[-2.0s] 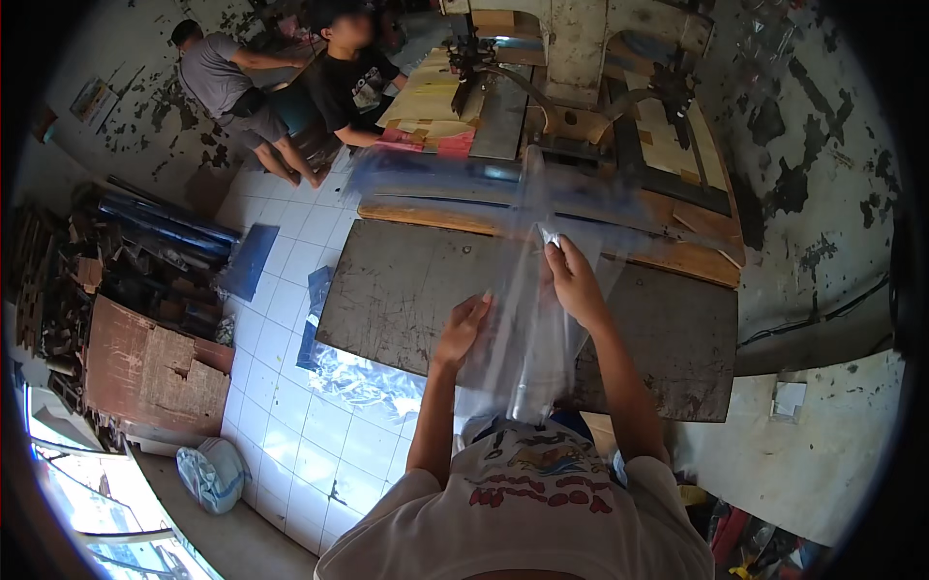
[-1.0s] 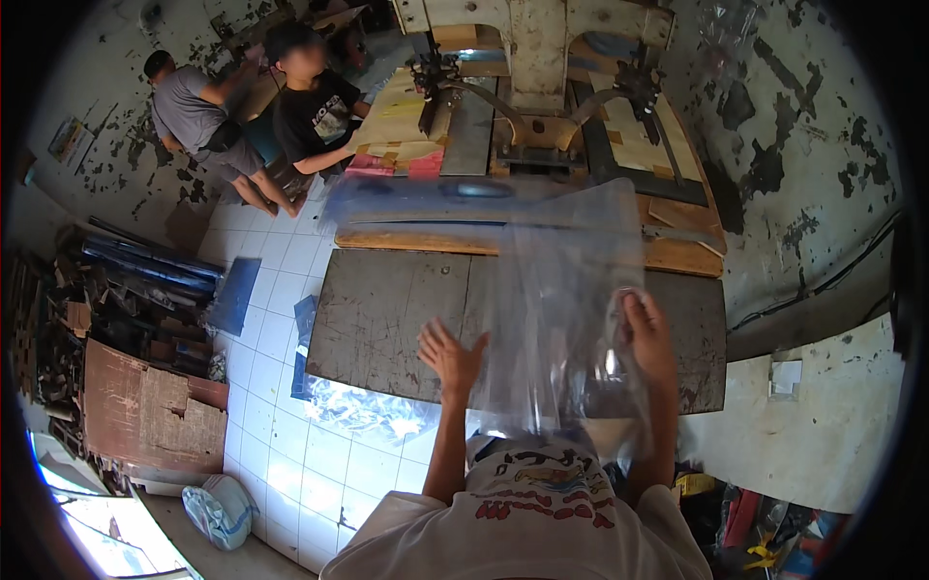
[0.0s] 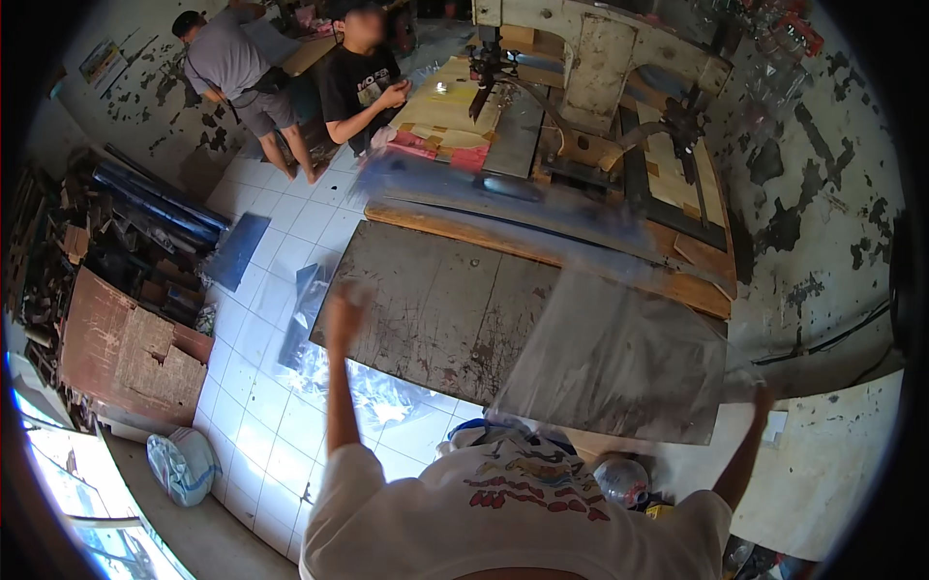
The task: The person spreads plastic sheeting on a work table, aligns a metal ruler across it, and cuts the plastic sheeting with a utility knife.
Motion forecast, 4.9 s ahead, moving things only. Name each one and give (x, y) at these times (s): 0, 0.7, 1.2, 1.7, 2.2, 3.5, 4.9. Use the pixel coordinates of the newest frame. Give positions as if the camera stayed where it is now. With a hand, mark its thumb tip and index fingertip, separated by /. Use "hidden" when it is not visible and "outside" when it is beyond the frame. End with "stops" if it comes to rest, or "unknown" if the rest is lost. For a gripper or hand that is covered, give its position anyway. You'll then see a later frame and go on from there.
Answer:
clear plastic sheet: (588, 355) (550, 349) (538, 353) (512, 344) (565, 340) (574, 340) (506, 349)
left hand: (375, 294)/(357, 278) (522, 327)/(516, 320) (526, 319)/(531, 329) (432, 282)/(442, 289) (442, 303)/(457, 301) (383, 296)/(377, 302) (638, 424)/(637, 402)
right hand: (754, 386)/(762, 386) (529, 352)/(547, 335) (526, 345)/(532, 331) (562, 329)/(561, 331) (630, 267)/(620, 279) (700, 252)/(680, 242) (631, 348)/(647, 338)

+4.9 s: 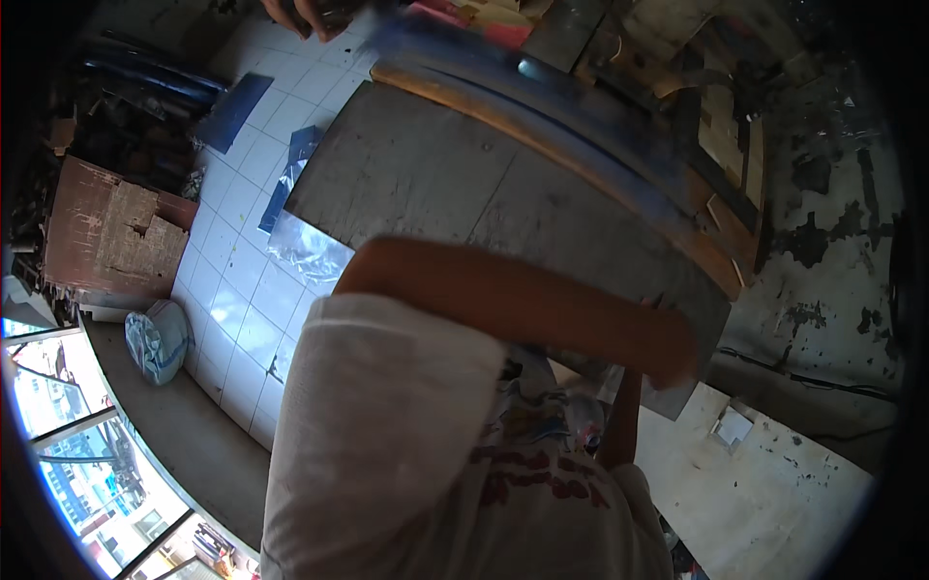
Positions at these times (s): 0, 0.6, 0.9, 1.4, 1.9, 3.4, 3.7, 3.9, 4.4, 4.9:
clear plastic sheet: (523, 254) (536, 253) (554, 266) (627, 309) (597, 310) (500, 261) (499, 256) (504, 257) (461, 267) (460, 256)
left hand: (634, 392)/(642, 368) (428, 204)/(421, 199) (535, 255)/(539, 250) (501, 246)/(454, 205) (490, 246)/(477, 227) (170, 164)/(176, 161) (269, 188)/(270, 175) (329, 196)/(329, 221) (209, 175)/(219, 167) (214, 200)/(221, 193)
right hand: (648, 304)/(667, 300) (654, 307)/(671, 302) (608, 281)/(610, 269) (745, 344)/(734, 332) (815, 449)/(816, 435) (856, 407)/(858, 392) (843, 395)/(841, 384) (838, 379)/(834, 369) (834, 369)/(834, 359) (793, 391)/(795, 379)

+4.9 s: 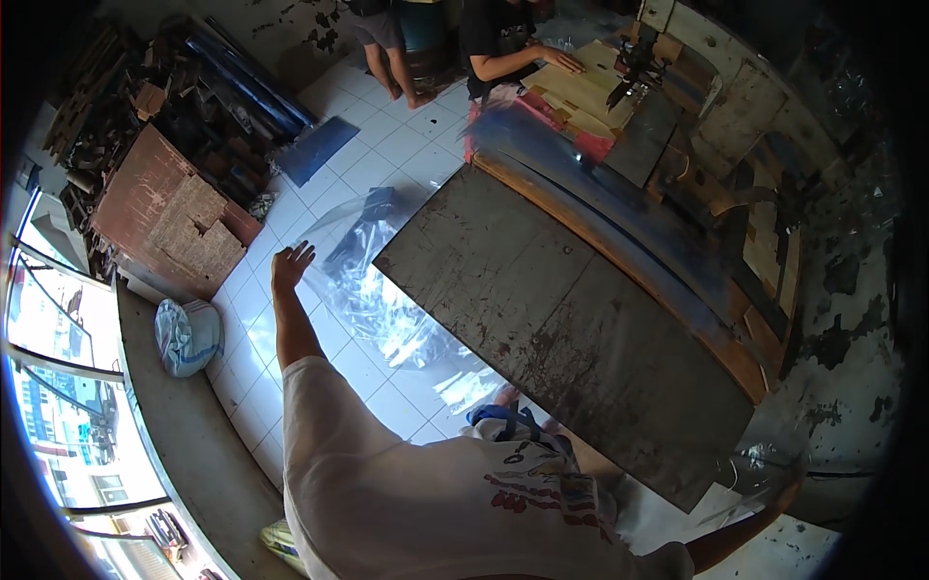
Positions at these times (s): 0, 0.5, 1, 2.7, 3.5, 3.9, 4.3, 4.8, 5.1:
clear plastic sheet: (523, 348) (539, 349) (520, 352) (553, 362) (542, 339) (535, 330) (526, 316) (554, 341) (568, 344)
left hand: (288, 245)/(294, 240) (255, 263)/(252, 258) (273, 259)/(278, 255) (484, 303)/(478, 291) (489, 253)/(475, 231) (439, 234)/(417, 216) (397, 214)/(395, 222) (404, 217)/(398, 220) (432, 212)/(418, 202)
right hand: (803, 471)/(805, 460) (778, 485)/(788, 475) (781, 500)/(789, 490) (733, 472)/(741, 475) (706, 470)/(721, 472) (668, 427)/(688, 424) (671, 428)/(690, 425) (655, 418)/(678, 415) (639, 401)/(664, 392)

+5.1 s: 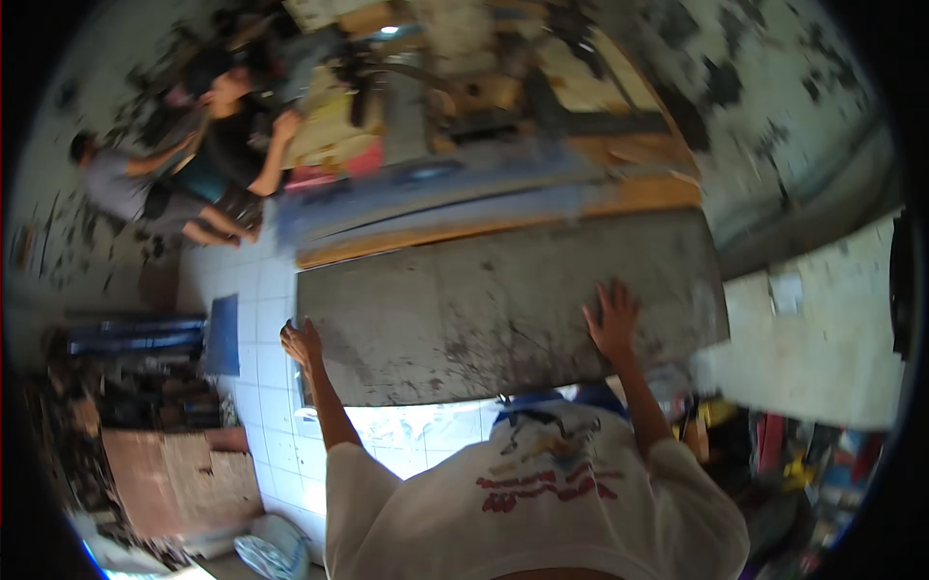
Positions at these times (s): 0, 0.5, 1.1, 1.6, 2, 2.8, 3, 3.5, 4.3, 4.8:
clear plastic sheet: (486, 326) (573, 318) (590, 321) (635, 306) (665, 296) (666, 301) (674, 302) (626, 315) (584, 318) (521, 360)
left hand: (311, 326)/(297, 328) (537, 328)/(512, 305) (624, 321)/(605, 293) (717, 210)/(695, 214) (734, 186)/(716, 201) (735, 257)/(733, 243) (737, 272)/(727, 254) (736, 238)/(732, 222) (684, 273)/(680, 248) (397, 441)/(397, 448)
right hand: (588, 310)/(602, 284) (686, 302)/(706, 283) (729, 297)/(727, 295) (735, 300)/(734, 310) (734, 288)/(744, 283) (735, 293)/(733, 295) (738, 300)/(734, 305) (721, 308)/(720, 319) (703, 299)/(710, 282) (688, 296)/(693, 274)

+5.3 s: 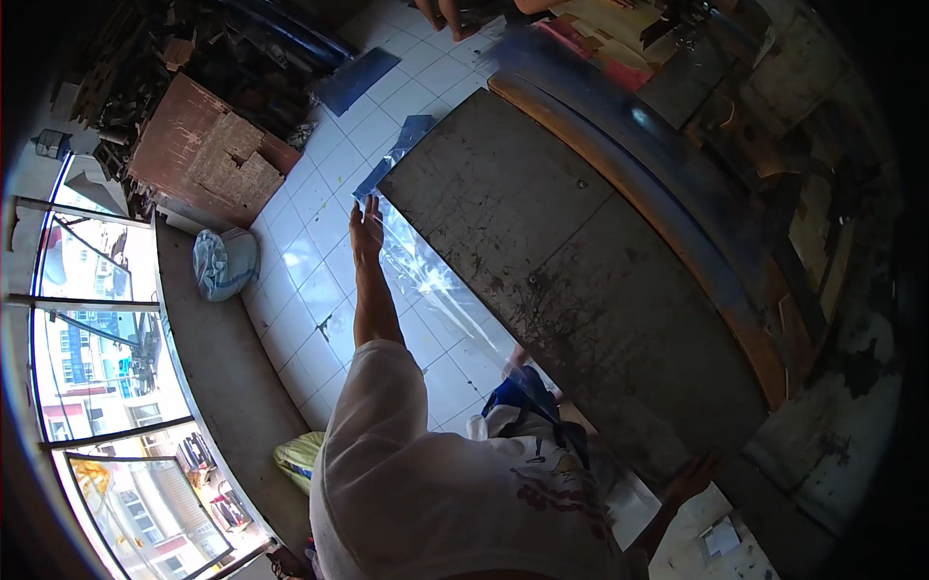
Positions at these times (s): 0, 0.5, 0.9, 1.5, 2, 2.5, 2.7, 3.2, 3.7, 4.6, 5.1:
clear plastic sheet: (530, 297) (531, 292) (524, 280) (525, 283) (545, 287) (547, 297) (526, 297) (543, 284) (549, 284) (532, 269) (532, 269)
long metal ruler: (675, 196) (675, 196) (675, 196) (675, 196) (675, 196) (675, 196) (675, 196) (675, 196) (675, 196) (675, 196) (687, 224)
left hand: (354, 206)/(365, 199) (357, 176)/(367, 182) (335, 140)/(350, 137) (366, 173)/(354, 175) (500, 177)/(486, 145) (492, 177)/(479, 149) (404, 183)/(381, 181) (424, 161)/(407, 161) (475, 126)/(465, 107) (638, 382)/(657, 356) (650, 389)/(662, 360)
right hand: (699, 458)/(717, 451) (699, 459)/(718, 453) (700, 457)/(717, 452) (701, 458)/(719, 452) (704, 451)/(719, 460) (709, 448)/(724, 454) (711, 449)/(726, 455) (701, 454)/(724, 452) (707, 452)/(723, 457) (755, 300)/(774, 288) (726, 261)/(741, 249)

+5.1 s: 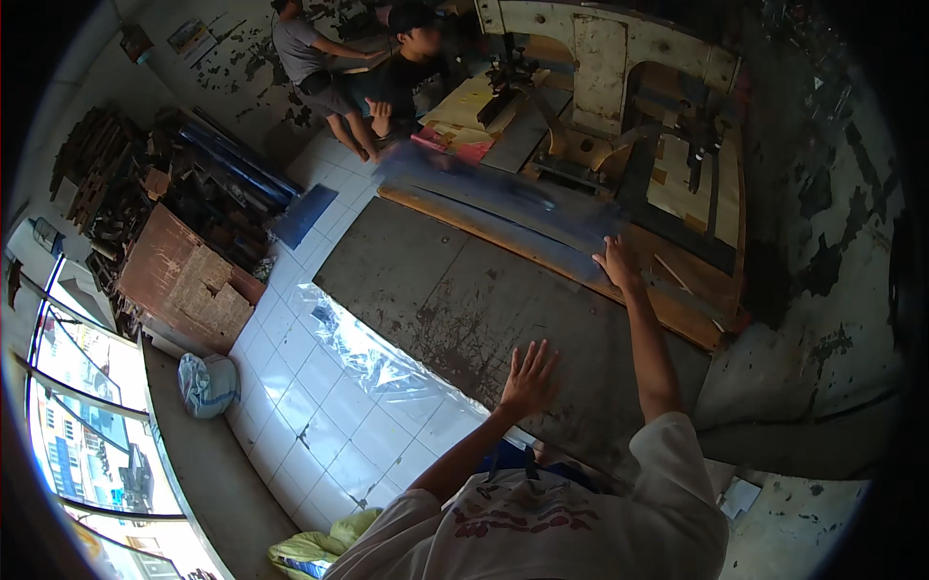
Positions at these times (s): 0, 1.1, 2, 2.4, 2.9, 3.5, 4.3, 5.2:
clear plastic sheet: (472, 348) (472, 348) (472, 348) (472, 348) (472, 348) (516, 374) (507, 377) (476, 356)
long metal ruler: (573, 249) (622, 319) (612, 382) (584, 376) (583, 378) (573, 383) (567, 373) (554, 351)
left hand: (557, 381)/(556, 350) (553, 378)/(552, 349) (493, 322)/(452, 298) (473, 313)/(443, 291) (463, 306)/(433, 286) (428, 311)/(394, 305) (361, 324)/(377, 341) (351, 327)/(353, 327)
right hand: (595, 253)/(606, 237) (662, 351)/(670, 360) (692, 422)/(709, 425) (672, 418)/(692, 418) (687, 439)/(699, 427) (672, 448)/(688, 430) (661, 437)/(692, 411) (673, 436)/(697, 406)

